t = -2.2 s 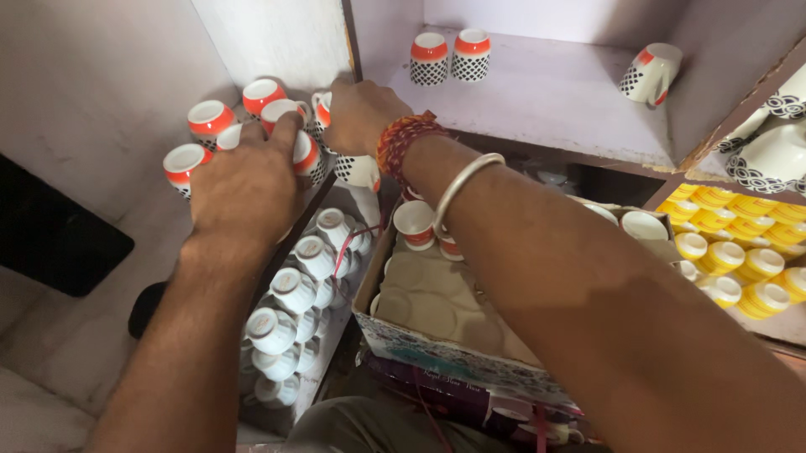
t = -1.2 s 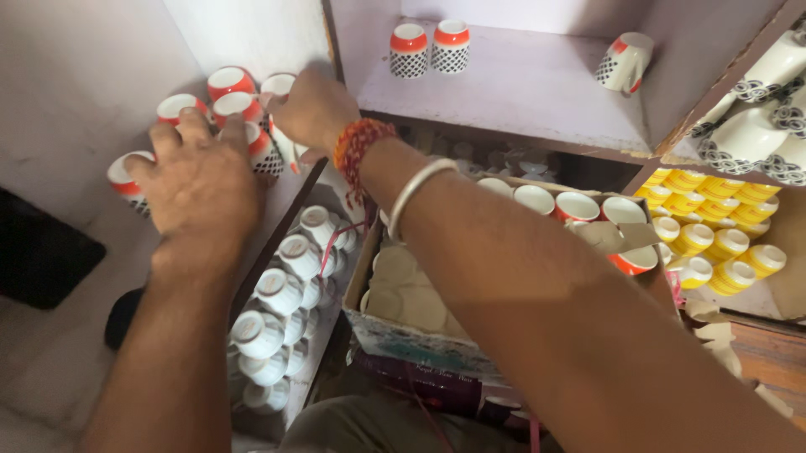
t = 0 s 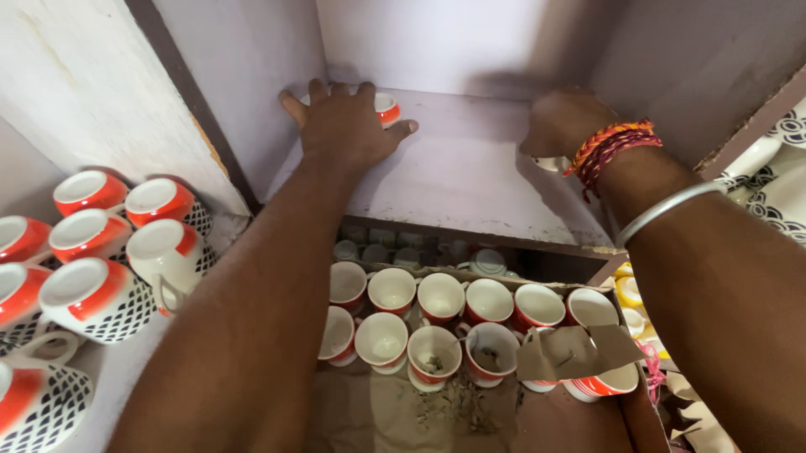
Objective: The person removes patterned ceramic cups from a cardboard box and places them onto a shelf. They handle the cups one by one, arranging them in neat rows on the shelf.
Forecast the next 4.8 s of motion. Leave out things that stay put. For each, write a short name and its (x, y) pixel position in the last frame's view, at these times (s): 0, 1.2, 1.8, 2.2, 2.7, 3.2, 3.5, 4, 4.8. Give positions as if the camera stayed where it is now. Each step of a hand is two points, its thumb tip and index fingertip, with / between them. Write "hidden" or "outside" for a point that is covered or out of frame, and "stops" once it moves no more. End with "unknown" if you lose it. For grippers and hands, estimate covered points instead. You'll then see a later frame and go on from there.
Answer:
orange-based checkered mug: (307, 103) (40, 259) (2, 248) (11, 247) (18, 254) (1, 237) outside stops
orange-based checkered mug: (384, 112) (64, 172) (22, 169) (30, 174) (37, 181) stops
orange-based checkered mug: (552, 156) (347, 259) (71, 198) (60, 201) (84, 204) (114, 192) stops
small orange striped cup: (382, 342) (382, 342) (382, 342) (382, 342) (382, 342) (382, 342) (374, 354) (400, 315) (406, 284)
left hand: (410, 131)/(363, 95) (120, 208)/(64, 159) (56, 212)/outside (48, 210)/outside (42, 219)/(2, 181) outside (280, 183)/(292, 196) (401, 360)/(395, 319) (423, 301)/(386, 284)
right hand: (536, 152)/(547, 141) (356, 277)/(344, 197) (98, 224)/(87, 157) (90, 227)/(72, 175) (104, 238)/(72, 163) (189, 219)/(184, 209) (365, 378)/(369, 362) (404, 297)/(406, 313) (440, 294)/(432, 293)

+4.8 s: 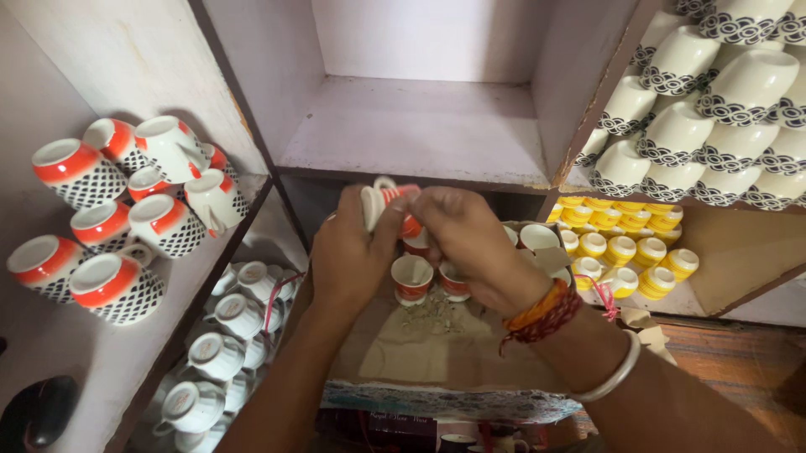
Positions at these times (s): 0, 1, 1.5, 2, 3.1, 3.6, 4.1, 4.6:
small orange striped cup: (390, 208) (347, 81) (340, 59) (333, 67) stops
small orange striped cup: (380, 235) (380, 235) (380, 235) (380, 235) (373, 221) (377, 211) (379, 215) (392, 207)
left hand: (398, 203)/(373, 199) (345, 81)/(332, 65) (337, 60)/(326, 32) (345, 87)/(324, 69) (328, 124)/(351, 137) (336, 167)/(369, 196) (388, 219)/(360, 196) (391, 213)/(376, 184)
right hand: (412, 201)/(409, 208) (408, 133)/(420, 127) (397, 135)/(417, 129) (396, 140)/(415, 135) (378, 215)/(383, 223) (388, 194)/(392, 221) (396, 189)/(394, 210) (410, 181)/(404, 206)

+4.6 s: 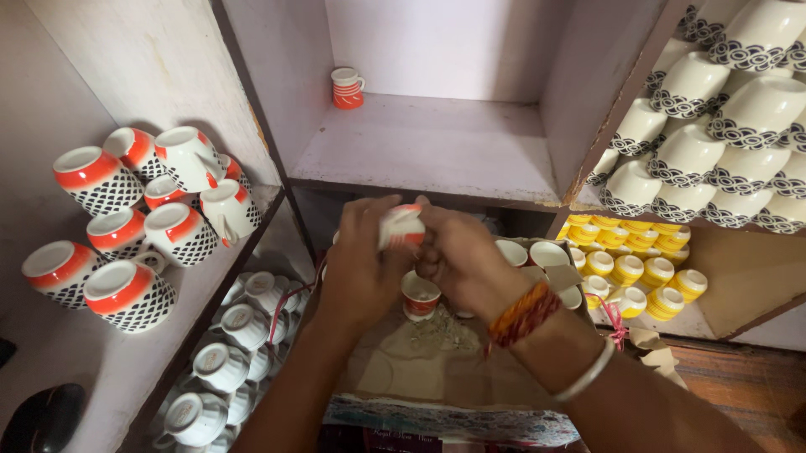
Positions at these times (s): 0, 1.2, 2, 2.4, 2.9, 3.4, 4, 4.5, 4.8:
small orange striped cup: (402, 229) (406, 144) (368, 89) stops
small orange striped cup: (349, 244) (349, 244) (349, 244) (349, 244) (349, 244) (351, 237) (392, 217) (398, 204) (375, 213)
left hand: (403, 236)/(389, 206) (418, 240)/(406, 239) (425, 255)/(407, 256) (427, 257)/(406, 260) (420, 245)/(407, 236) (318, 195)/(337, 211) (402, 232)/(386, 192) (366, 177)/(372, 182) (338, 182)/(369, 199)
right hand: (420, 203)/(414, 228) (395, 148)/(412, 120) (361, 118)/(366, 102) (352, 116)/(360, 100) (368, 139)/(366, 125) (375, 259)/(357, 252) (397, 212)/(390, 219) (413, 215)/(402, 215) (391, 237)/(381, 232)

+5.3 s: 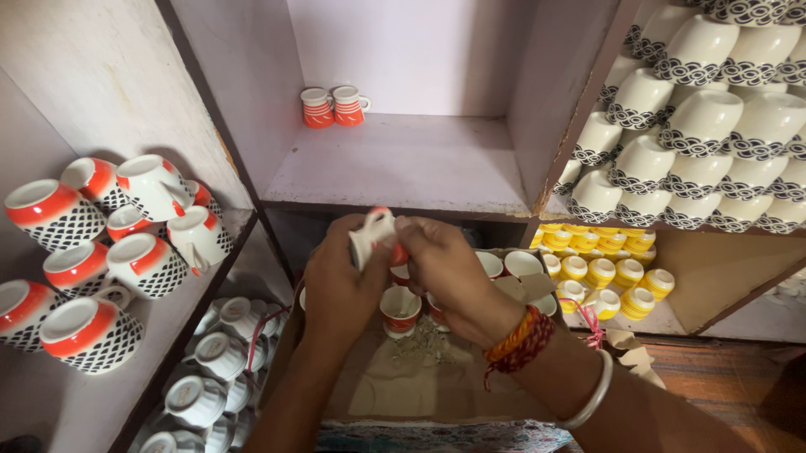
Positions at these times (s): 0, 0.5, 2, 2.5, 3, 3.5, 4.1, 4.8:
small orange striped cup: (377, 239) (363, 230) (373, 106) (372, 100) (374, 107) stops
small orange striped cup: (293, 281) (293, 281) (293, 281) (293, 281) (310, 288) (325, 294) (365, 276) (346, 265)
left hand: (381, 229)/(360, 214) (380, 227)/(347, 210) (368, 230)/(360, 241) (365, 232)/(356, 244) (334, 220)/(338, 234) (295, 220)/(313, 239) (360, 270)/(346, 251) (304, 228)/(344, 252)
right hand: (402, 220)/(393, 239) (392, 248)/(360, 201) (366, 139)/(378, 123) (359, 133)/(374, 113) (365, 170)/(373, 145) (341, 320)/(342, 313) (375, 236)/(377, 259) (354, 296)/(351, 279)

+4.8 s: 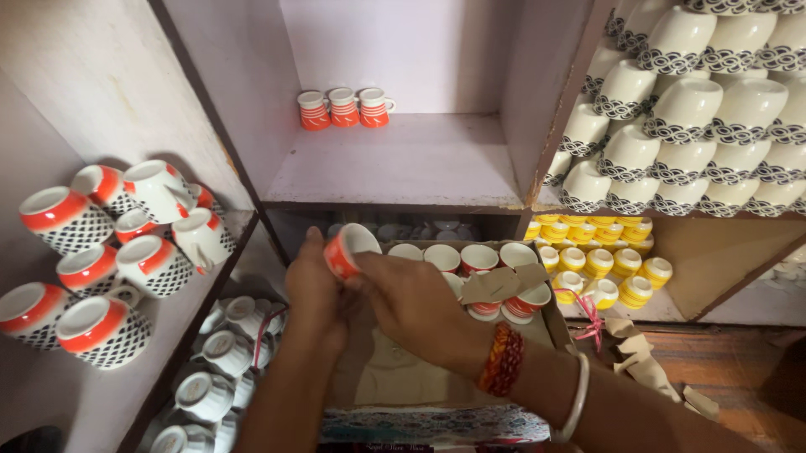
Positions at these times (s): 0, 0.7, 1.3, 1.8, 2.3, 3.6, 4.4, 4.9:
small orange striped cup: (350, 252) (387, 241) (424, 169) (426, 127) (406, 105) stops
small orange striped cup: (405, 255) (405, 255) (405, 255) (405, 255) (405, 255) (405, 255) (395, 255) (363, 236)
left hand: (311, 219)/(349, 241) (389, 254)/(372, 224) (380, 218)/(365, 205) (349, 220)/(344, 224) (350, 221)/(344, 226) (352, 226)/(346, 231) (354, 225)/(355, 214) (332, 197)/(347, 198)
right hand: (359, 280)/(356, 265) (411, 212)/(407, 230) (414, 193)/(427, 143) (422, 155)/(436, 132) (402, 141)/(413, 120) (389, 156)/(395, 134) (385, 259)/(399, 261) (386, 230)/(383, 258)

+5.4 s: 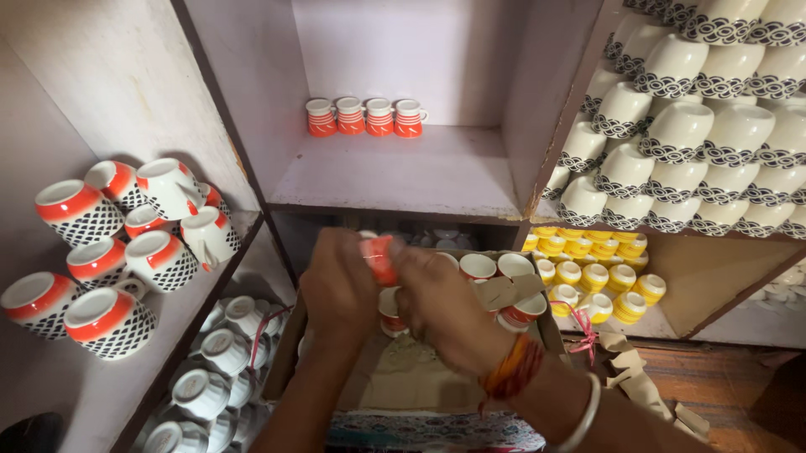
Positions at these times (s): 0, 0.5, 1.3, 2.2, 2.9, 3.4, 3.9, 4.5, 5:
small orange striped cup: (378, 258) (384, 298) (386, 262) (444, 134) (433, 112) (434, 113) stops
small orange striped cup: (392, 312) (392, 312) (392, 312) (392, 312) (392, 312) (403, 306) (375, 289) (373, 269) (363, 265)
left hand: (350, 233)/(354, 236) (379, 285)/(371, 272) (396, 264)/(358, 218) (397, 257)/(386, 254) (398, 260)/(388, 261) (417, 317)/(411, 282) (392, 297)/(362, 247) (350, 243)/(354, 246) (345, 248)/(344, 250)
right hand: (402, 244)/(392, 269) (396, 268)/(391, 294) (400, 297)/(392, 216) (437, 161)/(465, 138) (422, 145)/(441, 131) (429, 155)/(433, 136) (388, 278)/(374, 263) (387, 261)/(380, 270) (374, 260)/(362, 270)

